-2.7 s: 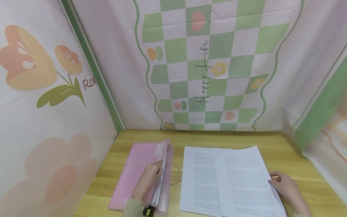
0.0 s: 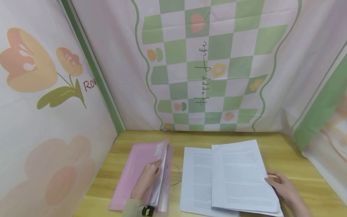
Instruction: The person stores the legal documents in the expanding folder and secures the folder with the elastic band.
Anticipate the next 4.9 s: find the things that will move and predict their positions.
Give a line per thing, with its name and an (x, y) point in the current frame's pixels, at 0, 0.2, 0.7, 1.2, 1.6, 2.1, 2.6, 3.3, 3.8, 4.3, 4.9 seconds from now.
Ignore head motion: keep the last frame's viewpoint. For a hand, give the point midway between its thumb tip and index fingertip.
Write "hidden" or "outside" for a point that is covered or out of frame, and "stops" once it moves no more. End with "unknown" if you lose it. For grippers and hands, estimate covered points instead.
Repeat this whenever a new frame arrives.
stack of printed documents: (241, 176) (240, 175) (233, 172) (228, 171) (222, 170) (215, 170) (211, 169) (202, 170) (198, 168) (193, 170) (188, 168)
right hand: (270, 176) (268, 174) (263, 171) (259, 170) (252, 168) (244, 168) (241, 167) (230, 167) (225, 164) (220, 164) (215, 164)

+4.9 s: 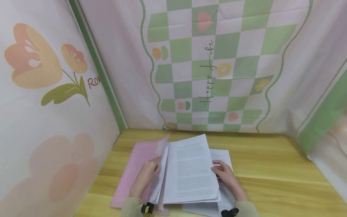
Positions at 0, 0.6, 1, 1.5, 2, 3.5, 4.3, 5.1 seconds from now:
stack of printed documents: (191, 169) (187, 168) (185, 169) (184, 170) (181, 173) (176, 175) (172, 173) (168, 174)
right hand: (219, 166) (216, 164) (213, 164) (212, 166) (209, 167) (203, 170) (197, 169) (189, 168)

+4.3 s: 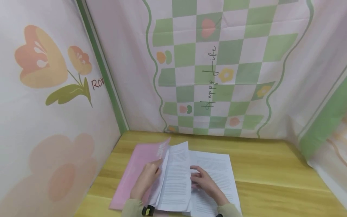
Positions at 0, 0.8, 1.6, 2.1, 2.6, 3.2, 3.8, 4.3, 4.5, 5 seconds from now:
stack of printed documents: (172, 177) (169, 177) (169, 179) (167, 177) (166, 177) (164, 176) (163, 176) (165, 177) hidden hidden
right hand: (198, 173) (190, 172) (185, 173) (182, 172) (178, 172) (174, 173) (173, 174) (180, 174) (183, 172) (198, 170)

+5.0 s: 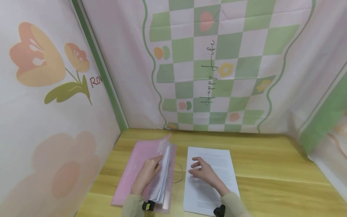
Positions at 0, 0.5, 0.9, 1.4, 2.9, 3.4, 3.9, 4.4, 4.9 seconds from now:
right hand: (198, 166) (214, 164) (224, 165) (233, 166) (239, 174) (238, 178) stops

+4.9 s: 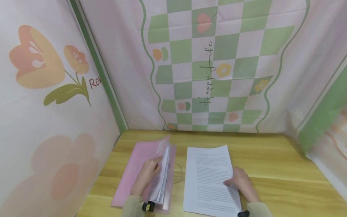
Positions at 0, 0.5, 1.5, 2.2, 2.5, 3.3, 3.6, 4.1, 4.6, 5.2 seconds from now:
stack of printed documents: (210, 178) (209, 179) (209, 180) (210, 179) (211, 178) (211, 173) (209, 171) (203, 170) (199, 169) (197, 170)
left hand: (167, 161) (168, 162) (166, 166) (166, 165) (165, 165) (161, 164) (162, 163) (162, 158) stops
right hand: (236, 178) (236, 178) (238, 175) (241, 174) (241, 174) (242, 172) (240, 171) (233, 169) (230, 168) (227, 168)

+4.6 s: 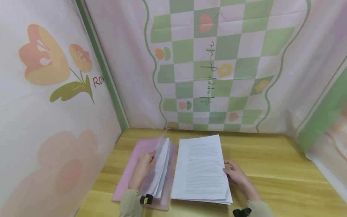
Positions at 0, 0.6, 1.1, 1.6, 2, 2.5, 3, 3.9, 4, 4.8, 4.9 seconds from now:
right hand: (229, 167) (227, 167) (225, 166) (223, 166) (223, 166) (223, 166) (223, 166) (222, 166) (222, 165) stops

